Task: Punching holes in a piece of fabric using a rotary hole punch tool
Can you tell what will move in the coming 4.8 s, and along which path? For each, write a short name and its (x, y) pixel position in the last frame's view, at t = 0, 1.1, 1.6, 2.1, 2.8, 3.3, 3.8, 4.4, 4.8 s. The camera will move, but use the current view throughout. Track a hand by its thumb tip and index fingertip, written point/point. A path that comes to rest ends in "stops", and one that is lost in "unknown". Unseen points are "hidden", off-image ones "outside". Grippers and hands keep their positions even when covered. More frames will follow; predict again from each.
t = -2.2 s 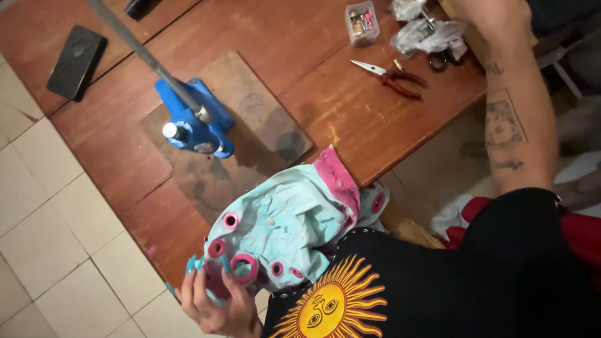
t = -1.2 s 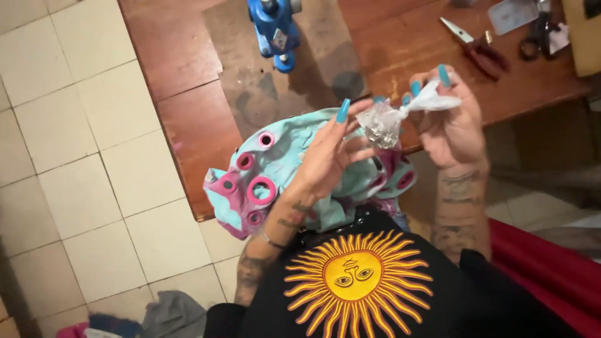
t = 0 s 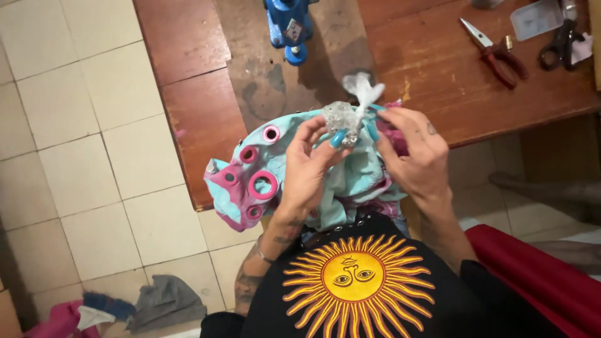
clear plastic bag of metal eyelets: (346, 118) (341, 132) (338, 148) (344, 122) (350, 142) (357, 139) (359, 137) (360, 131) (360, 128)
left hand: (338, 141)/(327, 119) (327, 135)/(337, 119) (323, 139)/(343, 123) (330, 139)/(336, 121) (335, 139)/(343, 120) (336, 136)/(341, 125) (340, 137)/(349, 121) (338, 146)/(353, 128) (336, 149)/(350, 123)
right hand: (375, 132)/(380, 113) (352, 134)/(347, 123) (348, 142)/(346, 131) (353, 139)/(354, 119) (359, 132)/(353, 114) (359, 134)/(356, 117) (364, 143)/(369, 115) (378, 127)/(374, 125) (368, 143)/(381, 118)

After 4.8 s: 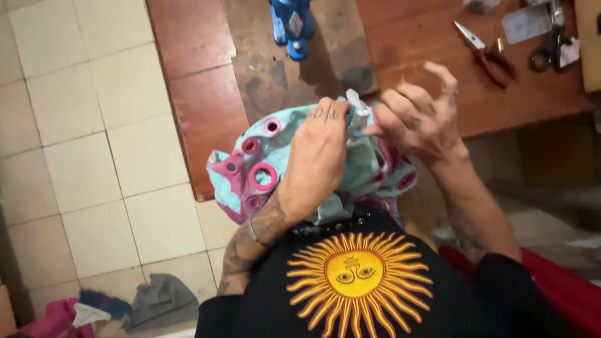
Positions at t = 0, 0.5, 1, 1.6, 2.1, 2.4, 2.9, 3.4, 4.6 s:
clear plastic bag of metal eyelets: (359, 115) (365, 134) (368, 109) (389, 108) (397, 97) (389, 75) (385, 94) (391, 91) (435, 1)
left hand: (336, 137)/(349, 111) (349, 133)/(361, 115) (342, 132)/(361, 110) (371, 108)/(385, 88) (387, 114)/(392, 72) (355, 93)/(366, 59) (366, 94)/(383, 70) (370, 91)/(383, 68) outside
right hand: (365, 129)/(378, 107) (376, 128)/(381, 123) (377, 108)/(388, 101) (408, 109)/(405, 95) (437, 82)/(420, 86) (434, 87)/(425, 88) (412, 94)/(408, 97) (404, 90)/(419, 60) outside

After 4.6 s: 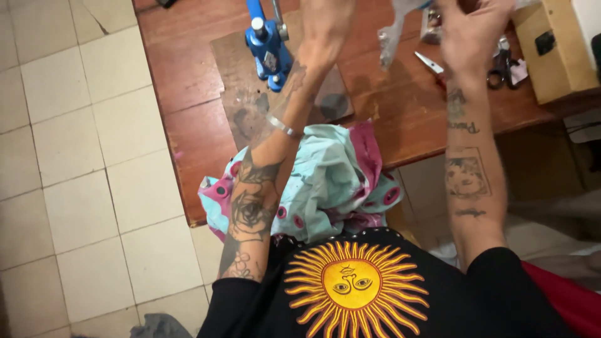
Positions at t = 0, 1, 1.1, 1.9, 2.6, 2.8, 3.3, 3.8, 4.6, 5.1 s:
clear plastic bag of metal eyelets: (392, 36) (381, 39) (383, 42) (386, 44) (375, 39) stops
left hand: outside (370, 1)/(367, 6) (378, 3)/(375, 10) (386, 64)/(388, 50) (361, 67)/(363, 64) (350, 59)/(362, 45) (267, 147)/(274, 140) (243, 175)/(242, 167) (238, 171)/(237, 161) (239, 169)/(237, 159)
right hand: outside/(464, 8) (396, 48)/(390, 31) (392, 54)/(392, 48) (386, 54)/(395, 46) (385, 51)/(387, 33) (381, 44)/(381, 31) (475, 89)/(482, 79) (508, 71)/(522, 67) (478, 74)/(488, 65) (472, 74)/(479, 65)

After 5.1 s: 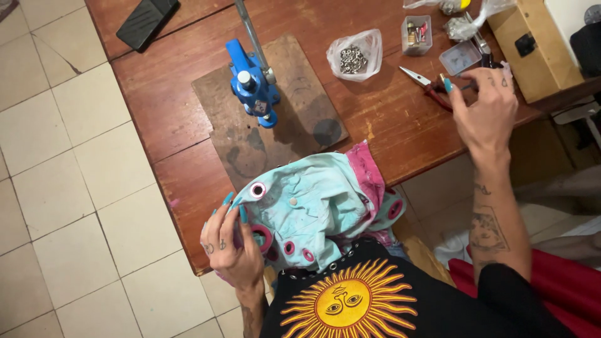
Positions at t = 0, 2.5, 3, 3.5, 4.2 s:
left hand: (237, 217)/(234, 209) (248, 200)/(248, 192) (245, 202)/(244, 194) (204, 215)/(194, 212) (216, 203)/(210, 200)

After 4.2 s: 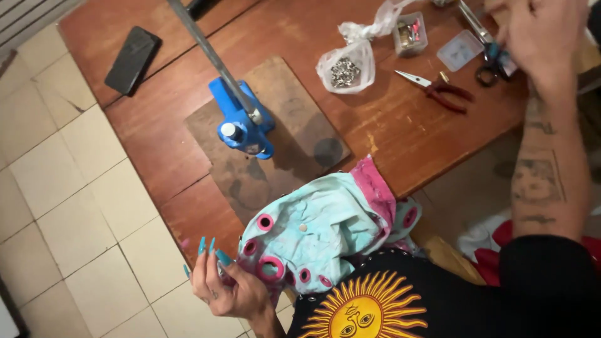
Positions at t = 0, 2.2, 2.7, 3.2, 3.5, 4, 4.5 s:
yellow-handled rotary hole punch: outside outside outside (509, 45) (353, 305) outside (344, 335)
left hand: (219, 256)/(212, 253) (222, 239)/(218, 235) (223, 244)/(217, 238) (244, 272)/(235, 258) (325, 284)/(285, 228) outside/(391, 296) (288, 269)/(257, 245)

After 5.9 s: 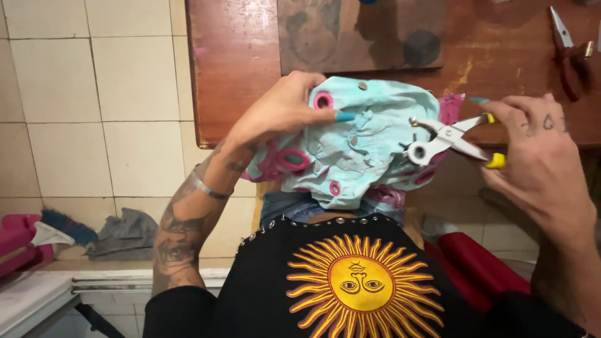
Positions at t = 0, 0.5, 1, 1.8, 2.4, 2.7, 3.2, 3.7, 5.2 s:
turquoise and pink garment with grommets: (357, 139) (353, 134) (361, 137) (354, 141) (352, 138) (350, 146) (345, 145) (344, 151) (340, 151)
yellow-handled rotary hole punch: (450, 138) (427, 156) (540, 84) (525, 90) stops
left hand: (343, 116)/(332, 108) (349, 149)/(335, 148) (370, 126)/(344, 128) (358, 127)/(357, 127) (359, 162)/(363, 157) (359, 181)/(360, 181) (353, 194)/(358, 184) (355, 186)/(356, 186) (363, 178)/(359, 183)
right hand: (492, 162)/(488, 102) (399, 180)/(397, 150) (515, 108)/(563, 93) (366, 145)/(373, 144) (365, 158)/(371, 160) (372, 165)/(371, 178) (363, 165)/(367, 173) (372, 164)/(369, 171) (370, 181)/(365, 157)

